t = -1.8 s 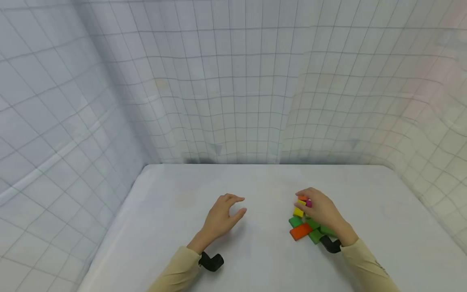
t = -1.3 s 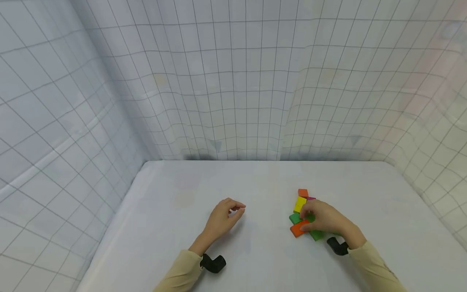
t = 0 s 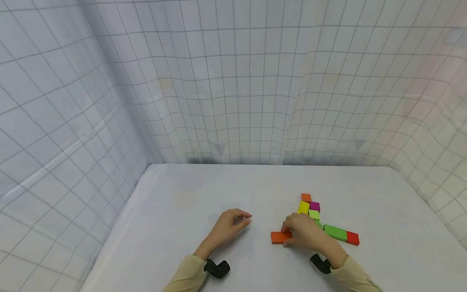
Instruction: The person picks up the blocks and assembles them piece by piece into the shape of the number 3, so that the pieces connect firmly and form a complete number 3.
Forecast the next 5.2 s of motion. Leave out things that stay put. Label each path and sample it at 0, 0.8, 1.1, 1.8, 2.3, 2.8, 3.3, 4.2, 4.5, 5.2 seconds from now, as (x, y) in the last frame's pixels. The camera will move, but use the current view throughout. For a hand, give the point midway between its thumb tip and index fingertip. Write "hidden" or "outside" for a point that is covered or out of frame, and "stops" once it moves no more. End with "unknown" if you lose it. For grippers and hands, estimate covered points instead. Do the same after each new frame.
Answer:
long orange block: (281, 238) (261, 225) stops
dark green square block: (296, 223) (296, 223) (296, 223) (296, 223) (296, 223) (296, 223) (293, 221) (282, 220) (279, 222) (274, 222)
right hand: (275, 240) (254, 227) (253, 226) (254, 224) (275, 216) (282, 219) (285, 225) (272, 224) (268, 225) (264, 226)

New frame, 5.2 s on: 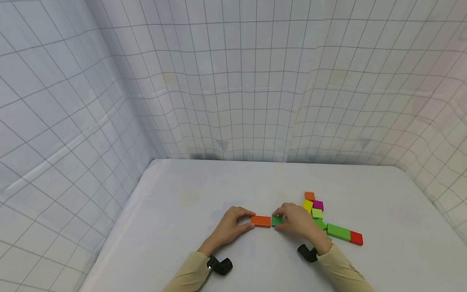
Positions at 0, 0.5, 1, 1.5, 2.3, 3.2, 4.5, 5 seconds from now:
orange square block: (309, 195) (309, 195) (309, 195) (309, 195) (309, 195) (305, 194) (286, 206) (284, 210)
right hand: (266, 224) (265, 224) (265, 224) (267, 219) (299, 206) (299, 197) (280, 207) (279, 210)

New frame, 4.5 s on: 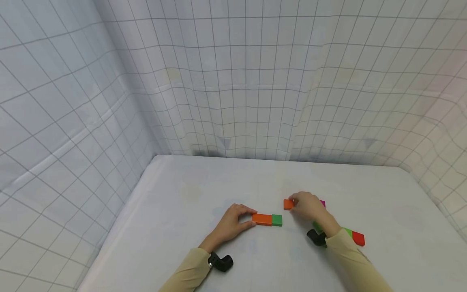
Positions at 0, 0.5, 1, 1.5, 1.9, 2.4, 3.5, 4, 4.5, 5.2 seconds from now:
green square block: (325, 239) (325, 239) (325, 239) (325, 239) (325, 239) (325, 239) (325, 239) (325, 239) (325, 237) (313, 241)
right hand: (282, 205) (281, 209) (277, 212) (276, 213) (277, 213) (279, 212) (278, 212) (307, 209) (315, 239) (304, 245)

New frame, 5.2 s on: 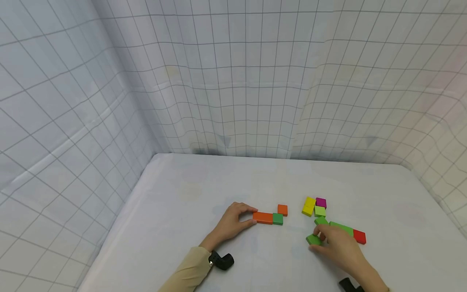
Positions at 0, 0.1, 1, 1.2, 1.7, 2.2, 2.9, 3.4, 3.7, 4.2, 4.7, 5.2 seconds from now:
green square block: (314, 240) (312, 240) (296, 236) (292, 235) (285, 233) (284, 232) stops
right hand: (304, 244) (302, 244) (290, 239) (285, 237) (279, 236) (279, 234) (277, 233) (278, 232) (296, 226) (317, 227) (314, 227) (309, 232)

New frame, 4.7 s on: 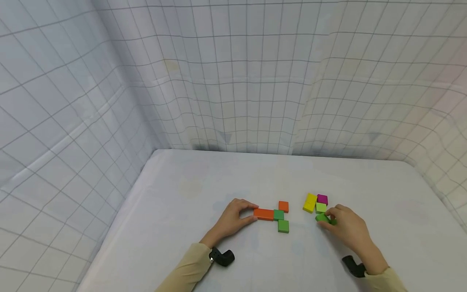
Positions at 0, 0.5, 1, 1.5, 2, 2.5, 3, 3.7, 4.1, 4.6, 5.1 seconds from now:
green square block: (322, 218) (320, 226) (310, 236) (300, 244) (289, 244) (285, 242) stops
right hand: (315, 223) (310, 229) (300, 240) (293, 250) (283, 251) (281, 249) stops

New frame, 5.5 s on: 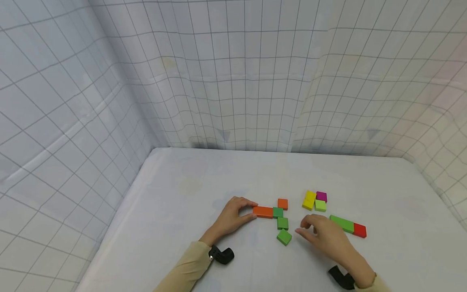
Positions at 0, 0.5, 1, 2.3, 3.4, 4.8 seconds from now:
long green block: (343, 224) (343, 224) (335, 227) (294, 265) (266, 250) (266, 242)
right hand: (291, 232) (329, 225) (328, 230) (294, 267) (266, 253) (265, 245)

